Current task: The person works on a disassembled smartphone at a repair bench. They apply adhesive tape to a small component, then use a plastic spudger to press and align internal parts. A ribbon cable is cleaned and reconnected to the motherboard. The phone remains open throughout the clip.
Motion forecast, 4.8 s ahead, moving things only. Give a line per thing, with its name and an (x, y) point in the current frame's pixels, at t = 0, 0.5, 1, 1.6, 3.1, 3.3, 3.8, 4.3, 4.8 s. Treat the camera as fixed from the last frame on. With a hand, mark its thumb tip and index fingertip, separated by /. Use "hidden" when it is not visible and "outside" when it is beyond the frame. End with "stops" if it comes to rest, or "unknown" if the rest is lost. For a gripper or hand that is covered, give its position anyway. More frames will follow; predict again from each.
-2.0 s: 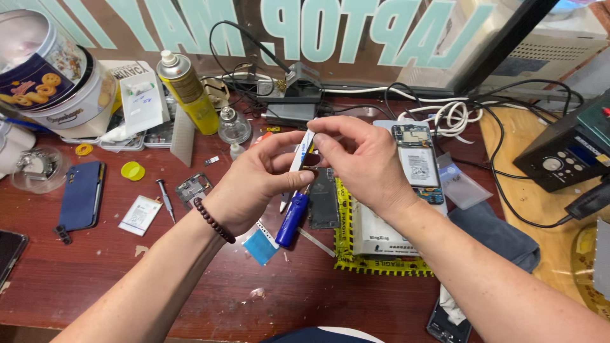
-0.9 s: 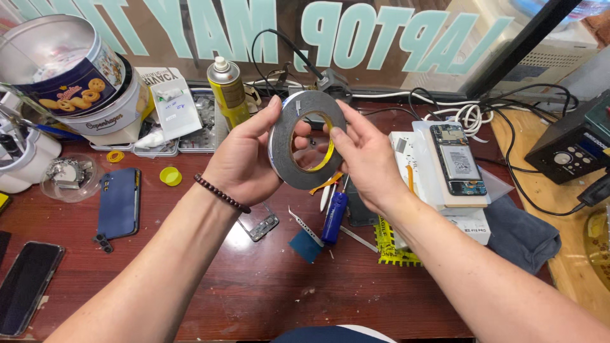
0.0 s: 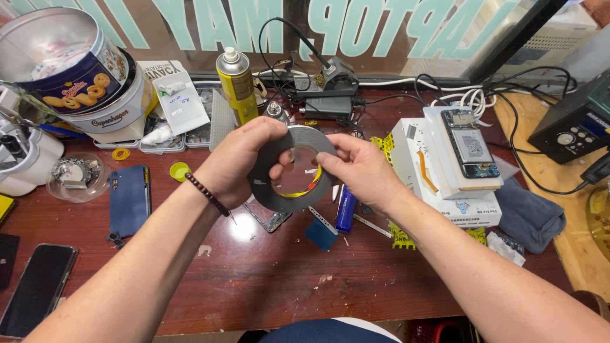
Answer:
black adhesive tape roll with yellow core: (292, 169) (309, 200) (346, 168) (348, 204) (356, 157) (348, 154) (336, 162) (262, 162) (145, 160)
left hand: (283, 130)/(286, 137) (304, 171)/(318, 170) (330, 147)/(326, 154) (370, 206)/(352, 180) (379, 165)/(357, 132) (370, 162)/(343, 129) (361, 170)/(340, 135) (274, 169)/(265, 132) (151, 175)/(154, 131)
right hand: (319, 157)/(310, 142) (328, 187)/(321, 169) (344, 183)/(354, 173) (367, 188)/(359, 180) (371, 141)/(364, 127) (362, 135)/(356, 122) (348, 147)/(340, 133) (272, 145)/(267, 123) (148, 144)/(145, 116)

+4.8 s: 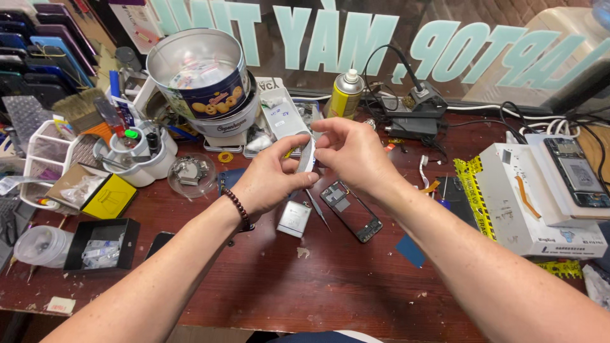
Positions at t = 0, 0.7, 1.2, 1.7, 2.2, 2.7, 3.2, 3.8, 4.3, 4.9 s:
black adhesive tape roll with yellow core: (305, 164) (149, 163) outside outside outside (74, 159) (299, 171) (312, 173) (302, 165) (291, 166)
small black thread snips: hidden outside outside outside outside (144, 131) (377, 151) (374, 152) (358, 146) (349, 143)
left hand: (313, 178)/(309, 139) (144, 138)/(148, 131) outside outside outside (93, 137)/(111, 123) (317, 154)/(328, 144) (327, 160)/(338, 152) (318, 154)/(328, 146) (310, 153)/(319, 144)
right hand: (315, 150)/(311, 125) (154, 127)/(147, 115) outside outside outside (169, 129)/(164, 129) (368, 145)/(356, 159) (360, 148)/(350, 161) (349, 144)/(340, 154) (346, 142)/(337, 151)

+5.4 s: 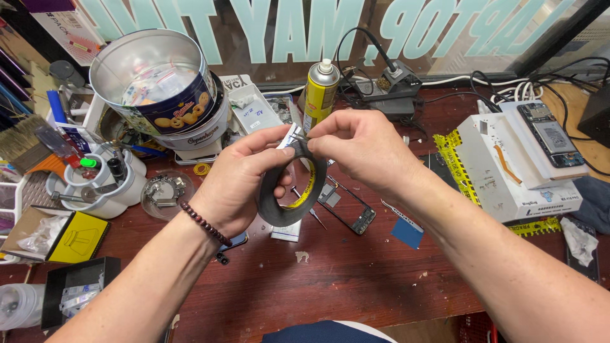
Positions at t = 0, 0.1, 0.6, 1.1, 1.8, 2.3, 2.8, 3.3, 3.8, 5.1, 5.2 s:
black adhesive tape roll with yellow core: (294, 183) (293, 184) (296, 192) (307, 199) (353, 206) (350, 208) (347, 209) (346, 211) (336, 211) (290, 185) (292, 186)
small black thread snips: (307, 139) (306, 140) (305, 151) (336, 165) (385, 181) (383, 182) (381, 182) (380, 182) (388, 181) (333, 153) (334, 152)
left hand: (289, 151)/(299, 130) (289, 151)/(299, 131) (292, 165)/(299, 139) (310, 168)/(316, 145) (360, 181)/(363, 156) (358, 185)/(359, 157) (355, 189)/(357, 156) (354, 191)/(358, 161) (340, 192)/(339, 157) (297, 180)/(302, 158) (296, 182)/(300, 160)
right hand: (313, 146)/(311, 144) (312, 147)/(309, 144) (314, 154)/(309, 155) (328, 157)/(324, 161) (377, 169)/(373, 176) (377, 171)/(375, 178) (375, 172)/(371, 177) (375, 173)/(365, 175) (376, 169)/(367, 170) (327, 162)/(318, 156) (326, 160)/(319, 153)

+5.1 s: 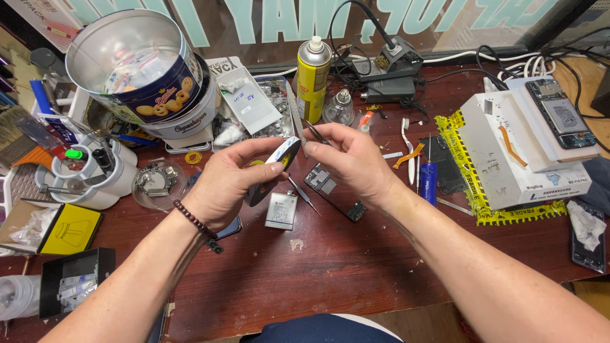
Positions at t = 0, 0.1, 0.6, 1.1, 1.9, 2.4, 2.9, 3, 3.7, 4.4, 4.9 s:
black adhesive tape roll with yellow core: (273, 171) (276, 174) (254, 194) (273, 191) (289, 198) (293, 200) (293, 206) (293, 207) (292, 209) (286, 191) (309, 173)
small black thread snips: (318, 136) (319, 136) (325, 135) (300, 144) (305, 159) (307, 159) (307, 164) (307, 165) (309, 173) (338, 218) (338, 218)
silver curved tweezers with perforated handle: hidden hidden hidden hidden hidden hidden hidden hidden hidden (383, 192) (385, 156)
left hand: (279, 166)/(286, 143) (279, 168)/(284, 145) (254, 163)/(262, 149) (292, 181)/(293, 144) (293, 174)/(298, 148) (295, 176)/(301, 151) (297, 180)/(302, 157) (296, 181)/(302, 157) (290, 184)/(297, 160) (288, 171)/(291, 142) (307, 160)/(320, 132)
right hand: (312, 147)/(303, 141) (310, 144)/(304, 137) (324, 147)/(315, 143) (294, 161)/(289, 151) (315, 159)/(308, 162) (316, 159)/(311, 163) (316, 162)/(310, 168) (317, 163)/(311, 169) (317, 168)/(314, 169) (385, 194)/(385, 179) (388, 160)/(388, 158)

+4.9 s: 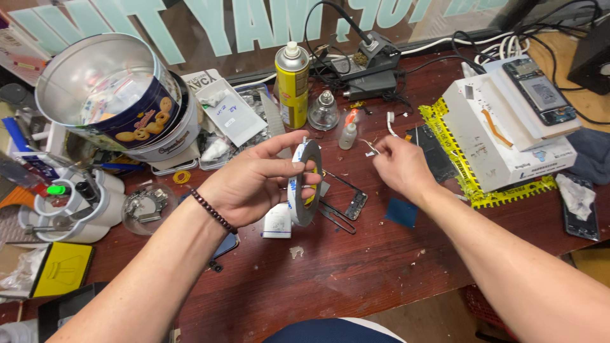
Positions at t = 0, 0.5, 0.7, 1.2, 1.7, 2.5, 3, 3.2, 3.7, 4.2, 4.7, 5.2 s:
black adhesive tape roll with yellow core: (304, 182) (303, 168) (297, 169) (282, 172) (118, 216) (202, 216) (341, 195) hidden hidden hidden hidden hidden
silver curved tweezers with perforated handle: (376, 151) (328, 119) (322, 122) (311, 125) (277, 117) (399, 161) (605, 120) outside outside outside (598, 95) (593, 92)
left hand: (299, 166)/(309, 135) (296, 154)/(308, 126) (294, 154)/(307, 127) (285, 159)/(292, 126) (141, 204)/(142, 182) (243, 206)/(237, 194) (477, 132)/(471, 136) (557, 121)/(548, 122) (577, 109)/(563, 107) (579, 107)/(572, 104) (572, 107)/(554, 101) (576, 109)/(571, 103)
right hand: (379, 154)/(379, 152) (328, 122)/(322, 109) (321, 128)/(317, 116) (317, 127)/(313, 118) (281, 122)/(283, 121) (375, 134)/(374, 137) (591, 90)/(585, 94) outside (609, 92)/(593, 99) (604, 90)/(592, 94) (604, 96)/(595, 97) (598, 93)/(587, 97)

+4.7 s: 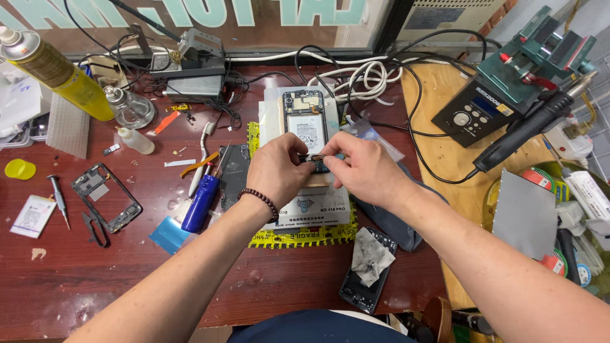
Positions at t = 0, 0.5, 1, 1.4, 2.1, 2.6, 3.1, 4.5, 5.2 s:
silver curved tweezers with perforated handle: (326, 158) (326, 153) (350, 191) (352, 190) (351, 191) stops
left hand: (312, 166)/(301, 154) (309, 169)/(313, 161) (309, 174)/(313, 166) (309, 174)/(313, 167) (309, 176)/(314, 168) (309, 176)/(314, 167) (308, 174)/(303, 158) (312, 164)/(310, 162) (313, 164)/(315, 163)

